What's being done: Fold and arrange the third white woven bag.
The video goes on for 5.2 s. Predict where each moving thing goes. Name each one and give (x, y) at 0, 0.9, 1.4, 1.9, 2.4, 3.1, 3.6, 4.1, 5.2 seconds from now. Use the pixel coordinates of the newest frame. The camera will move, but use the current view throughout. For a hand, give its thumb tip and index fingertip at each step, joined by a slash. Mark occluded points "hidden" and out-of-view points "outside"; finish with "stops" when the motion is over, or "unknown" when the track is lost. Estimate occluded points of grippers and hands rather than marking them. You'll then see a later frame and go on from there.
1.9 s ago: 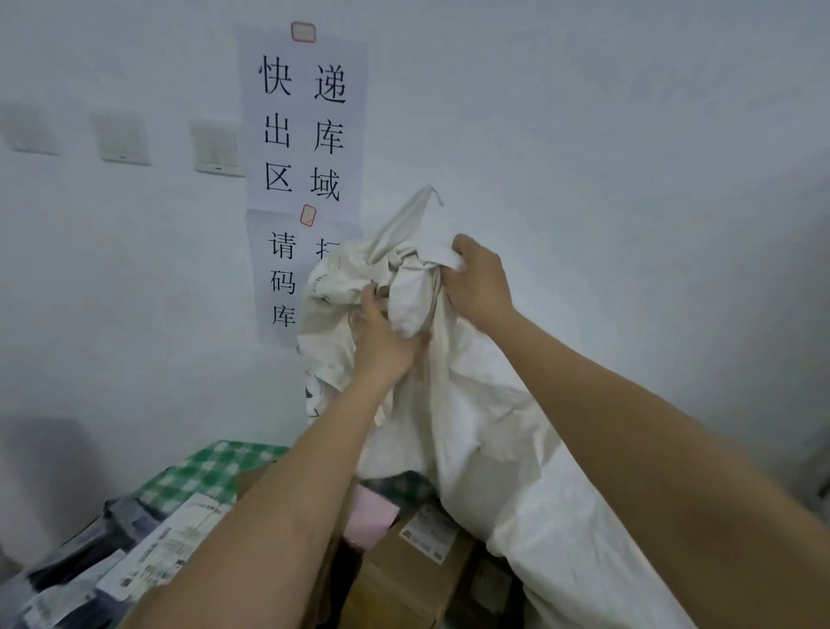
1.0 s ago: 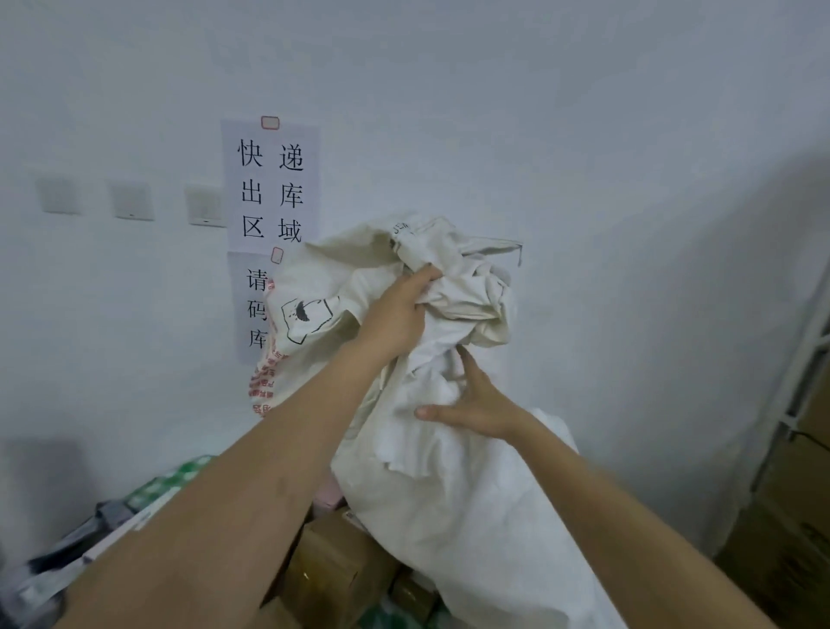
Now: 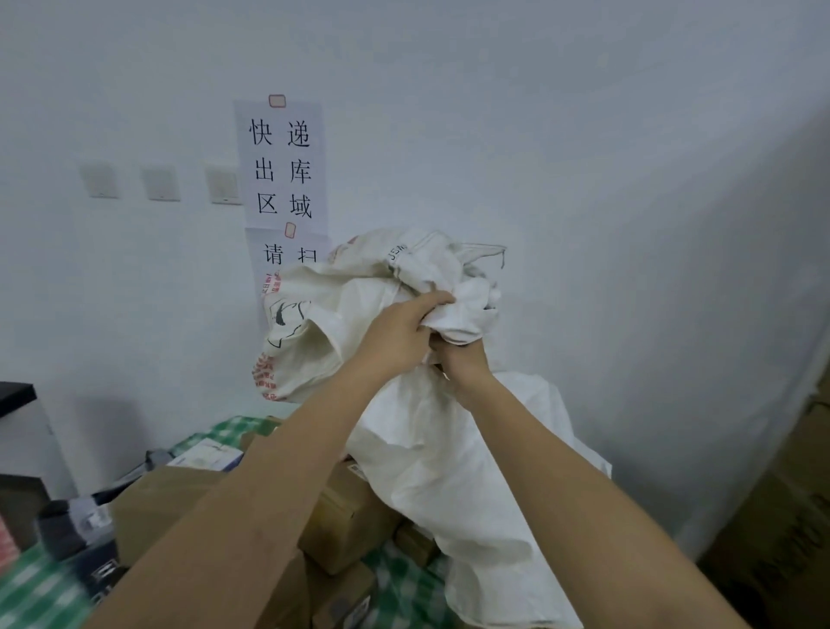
white woven bag with red print: (434, 409) (421, 396) (421, 402) (338, 311) (326, 355) (331, 379) (322, 380) (316, 381) (313, 328)
left hand: (419, 325)/(450, 296) (401, 366)/(378, 325) (369, 365)/(380, 348) (319, 252)/(347, 216) (318, 302)/(350, 275) (319, 341)/(340, 311) (313, 349)/(338, 329) (329, 366)/(322, 357) (223, 219)/(242, 208)
right hand: (426, 333)/(427, 323) (432, 340)/(426, 334) (402, 349)/(417, 341) (365, 232)/(353, 233) (362, 304)/(344, 303) (365, 364)/(402, 338) (333, 318)/(398, 306) (331, 329)/(361, 331) (349, 264)/(352, 255)

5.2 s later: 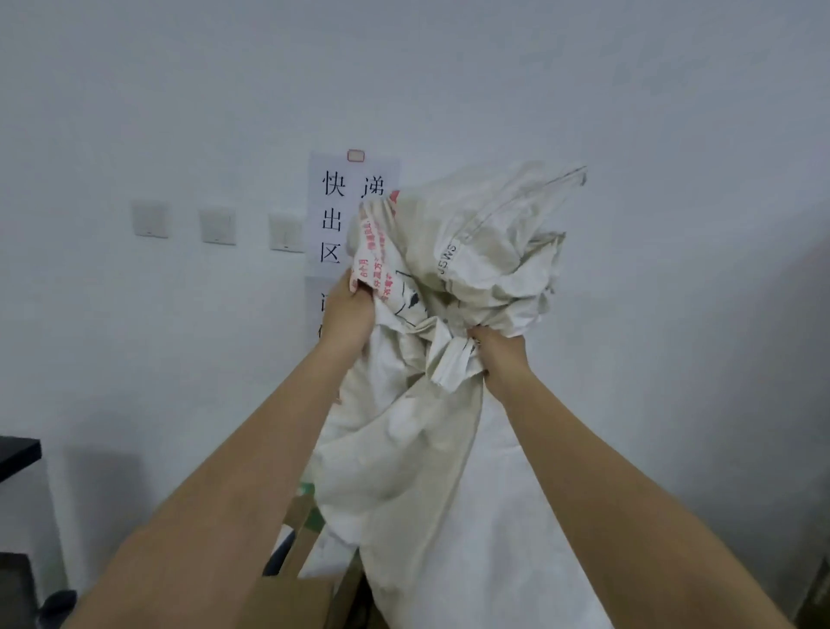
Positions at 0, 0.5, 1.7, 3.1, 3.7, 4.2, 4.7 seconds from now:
white woven bag with red print: (441, 402) (461, 338) (469, 413) (456, 402) (475, 299) (487, 309) (490, 332)
left hand: (359, 284)/(380, 274) (398, 188)/(421, 198) (429, 321)/(439, 309) (438, 359)/(407, 322) (423, 195)/(416, 184) (437, 199)/(437, 191) (439, 249)/(417, 228)
right hand: (470, 332)/(473, 323) (514, 251)/(522, 243) (511, 290)/(583, 275) (535, 343)/(540, 344) (561, 213)/(554, 190) (575, 218)/(579, 200) (560, 243)/(574, 232)

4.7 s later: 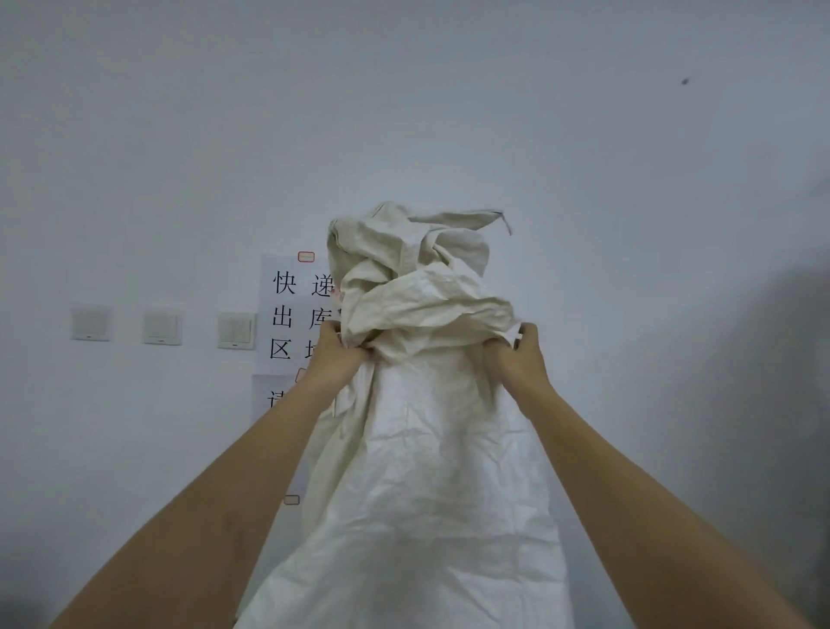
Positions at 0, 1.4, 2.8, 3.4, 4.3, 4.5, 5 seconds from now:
white woven bag with red print: (428, 434) (438, 595) (409, 475) (416, 505) (383, 525) (387, 487) (400, 467)
left hand: (372, 349)/(350, 329) (376, 519)/(371, 527) (357, 344)/(326, 321) (325, 392)/(328, 389) (312, 408)/(304, 402) (332, 346)/(325, 339) (349, 323)/(329, 316)
right hand: (490, 339)/(503, 327) (468, 487)/(491, 475) (444, 331)/(441, 335) (440, 400)/(473, 351) (413, 425)/(422, 426) (437, 333)/(444, 341) (443, 355)/(450, 364)

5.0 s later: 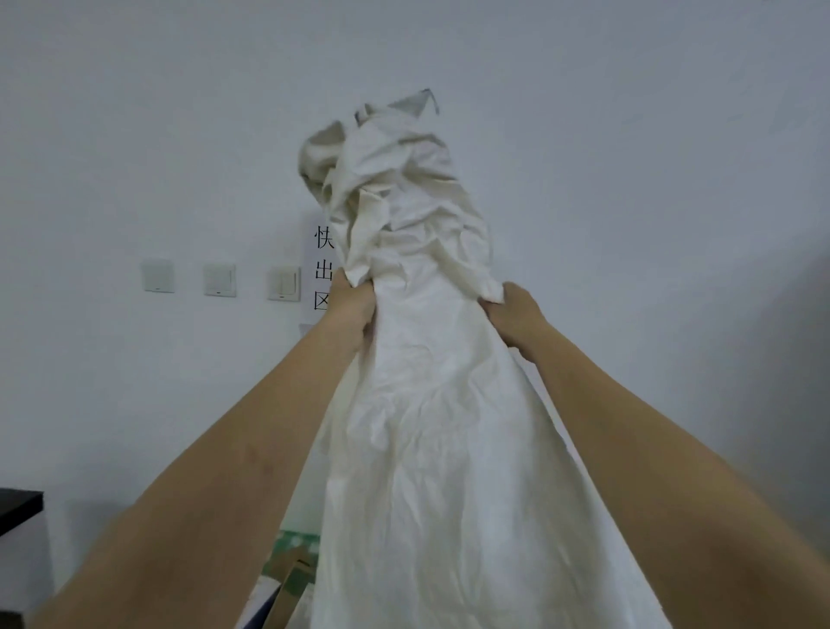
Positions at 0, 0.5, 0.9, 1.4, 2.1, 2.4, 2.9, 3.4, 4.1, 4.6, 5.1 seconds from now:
white woven bag with red print: (434, 402) (438, 430) (435, 464) (440, 505) (441, 481) (435, 443) (432, 365) (445, 480) (444, 476) (452, 497) (451, 472)
left hand: (388, 270)/(369, 264) (378, 337)/(364, 326) (425, 386)/(376, 360) (409, 423)/(386, 406) (399, 390)/(400, 393) (395, 325)/(396, 321) (400, 239)/(404, 238) (434, 436)/(431, 424) (439, 522)/(446, 507) (460, 595)/(462, 571) (449, 575)/(451, 613)
right hand: (477, 300)/(484, 310) (439, 377)/(464, 323) (456, 384)/(465, 353) (477, 414)/(464, 400) (443, 419)/(451, 403) (457, 327)/(456, 317) (479, 259)/(478, 230) (493, 442)/(502, 423) (482, 512)/(478, 483) outside/(484, 586) (502, 561)/(526, 572)

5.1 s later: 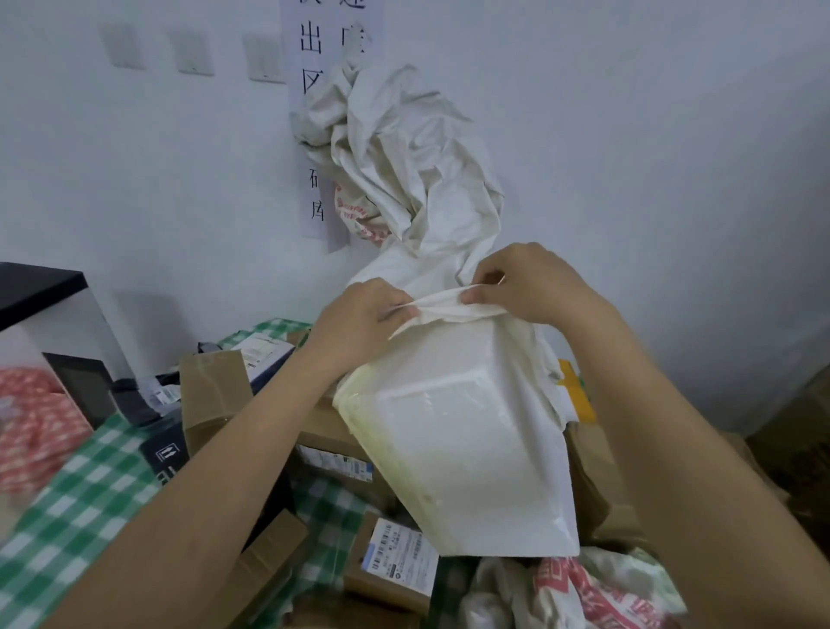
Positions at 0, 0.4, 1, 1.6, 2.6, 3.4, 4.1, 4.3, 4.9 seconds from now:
white woven bag with red print: (421, 214) (428, 191) (440, 214) (435, 274) (435, 274) (435, 274) (436, 287) (439, 261) (429, 260)
white foam box: (460, 447) (460, 447) (464, 444) (450, 498) (319, 616) (338, 589) hidden hidden hidden
left hand: (416, 304)/(415, 329) (417, 248)/(415, 269) (446, 312)/(445, 291) (422, 359)/(429, 332) (266, 553)/(260, 499) (366, 351)/(372, 328) (413, 188)/(375, 191) (433, 163)/(397, 174) (425, 190)/(422, 182)
right hand: (462, 294)/(482, 303) (447, 303)/(446, 257) (475, 315)/(471, 327) (466, 335)/(447, 339) (321, 571)/(324, 540) (436, 358)/(421, 353) (455, 164)/(513, 144) (445, 162)/(517, 145) (443, 209)/(443, 212)

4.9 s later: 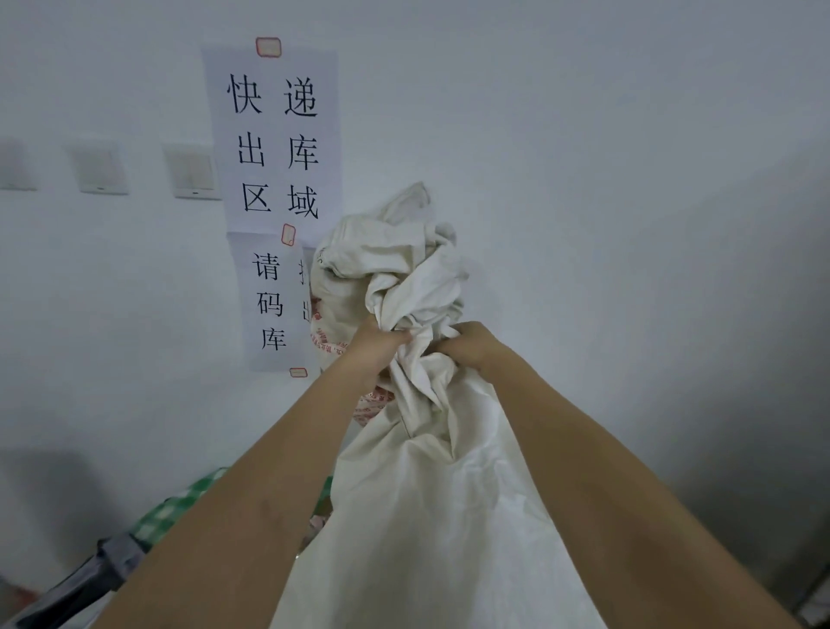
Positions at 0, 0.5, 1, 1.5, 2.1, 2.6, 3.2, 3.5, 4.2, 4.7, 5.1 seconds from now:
white woven bag with red print: (428, 441) (465, 287) (486, 377) (526, 506) outside outside outside outside outside outside (491, 473)
left hand: (410, 332)/(404, 318) (443, 124)/(463, 85) (411, 178)/(407, 149) (439, 242)/(455, 242) (524, 478)/(455, 296) (457, 348)/(440, 338) (475, 386)/(480, 397) (458, 403)/(464, 410) (477, 506)/(418, 363) (446, 452)/(432, 361) (391, 254)/(395, 142)
right hand: (434, 351)/(435, 354) (516, 125)/(512, 133) (536, 244)/(551, 244) (495, 293)/(492, 93) (484, 391)/(503, 369) (482, 390)/(534, 237) (512, 488)/(497, 413) (503, 522)/(523, 411) (491, 489)/(508, 480) (509, 535)/(514, 459) (570, 284)/(567, 266)

